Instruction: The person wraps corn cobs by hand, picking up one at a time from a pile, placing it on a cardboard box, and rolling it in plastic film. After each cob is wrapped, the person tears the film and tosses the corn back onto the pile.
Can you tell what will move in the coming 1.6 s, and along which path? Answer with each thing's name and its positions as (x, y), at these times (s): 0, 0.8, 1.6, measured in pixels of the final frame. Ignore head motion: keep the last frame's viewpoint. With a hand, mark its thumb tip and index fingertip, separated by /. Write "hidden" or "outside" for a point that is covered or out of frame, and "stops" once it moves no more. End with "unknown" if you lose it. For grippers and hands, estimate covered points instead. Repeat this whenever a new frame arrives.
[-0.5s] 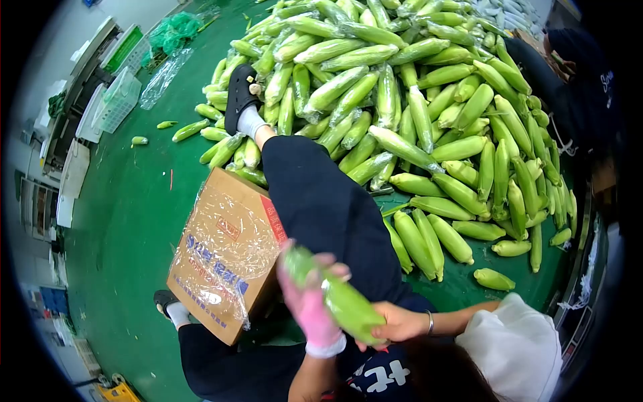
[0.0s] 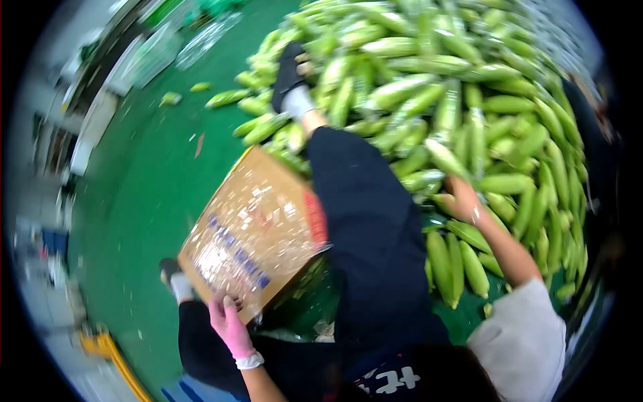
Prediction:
green corn cob: (457, 204) (214, 302) (243, 288)
clear plastic film sheet: (251, 236) (234, 253) (242, 245)
left hand: (230, 297)/(229, 290) (243, 313)/(243, 319) (260, 298)/(238, 277)
right hand: (446, 193)/(450, 171) (253, 287)/(225, 273) (306, 243)/(302, 237)

